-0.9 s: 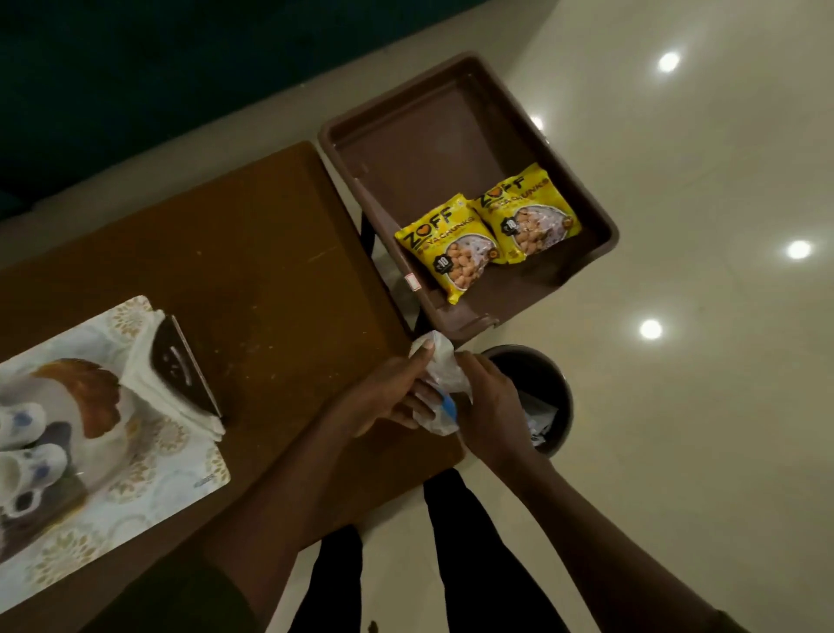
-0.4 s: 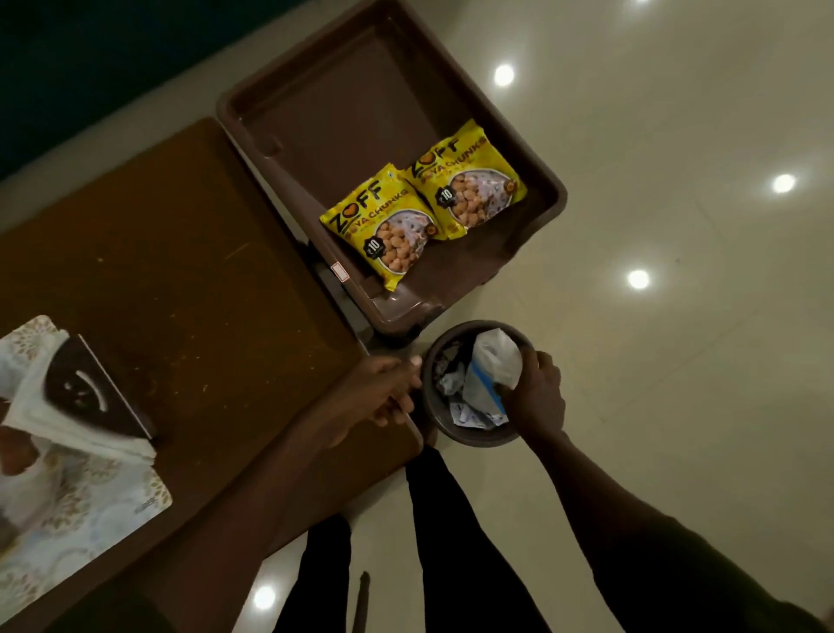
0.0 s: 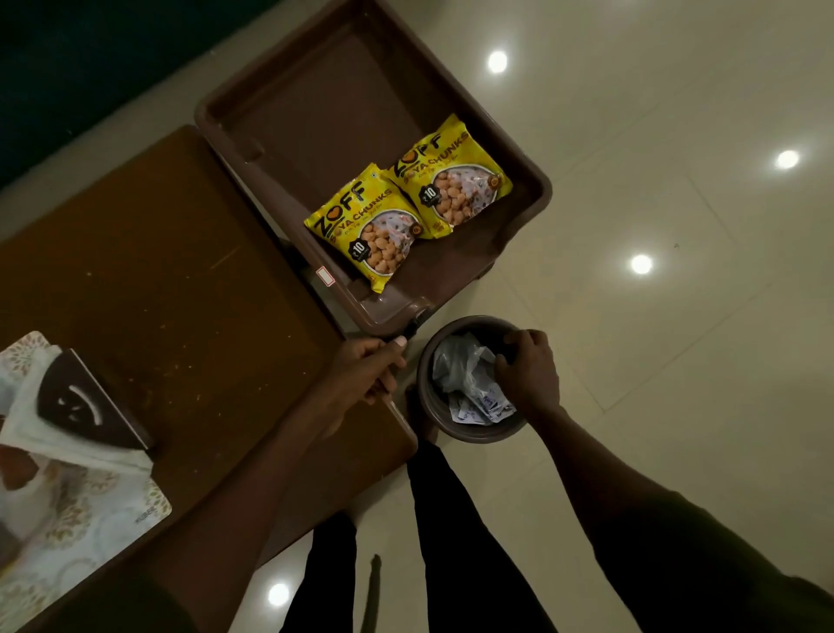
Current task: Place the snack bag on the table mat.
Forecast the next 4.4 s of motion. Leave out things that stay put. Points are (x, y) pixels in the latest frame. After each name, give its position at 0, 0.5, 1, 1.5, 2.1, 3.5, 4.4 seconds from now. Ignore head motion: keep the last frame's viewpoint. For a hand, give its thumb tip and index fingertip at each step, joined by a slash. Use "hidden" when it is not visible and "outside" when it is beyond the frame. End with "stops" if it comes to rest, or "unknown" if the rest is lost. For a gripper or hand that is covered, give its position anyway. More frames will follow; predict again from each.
yellow Zoff snack bag: (369, 227) (369, 227) (368, 226) (378, 216) (225, 175) outside outside
yellow Zoff snack bag: (450, 177) (450, 177) (441, 178) (457, 190) (331, 100) outside outside
left hand: (403, 341)/(404, 364) (358, 278)/(361, 284) (374, 201)/(361, 209) (396, 204)/(366, 216) (182, 196)/(148, 180) outside outside
right hand: (501, 355)/(508, 339) (490, 244)/(489, 231) (458, 152)/(478, 123) (444, 185)/(460, 168) (330, 71)/(338, 40) outside outside

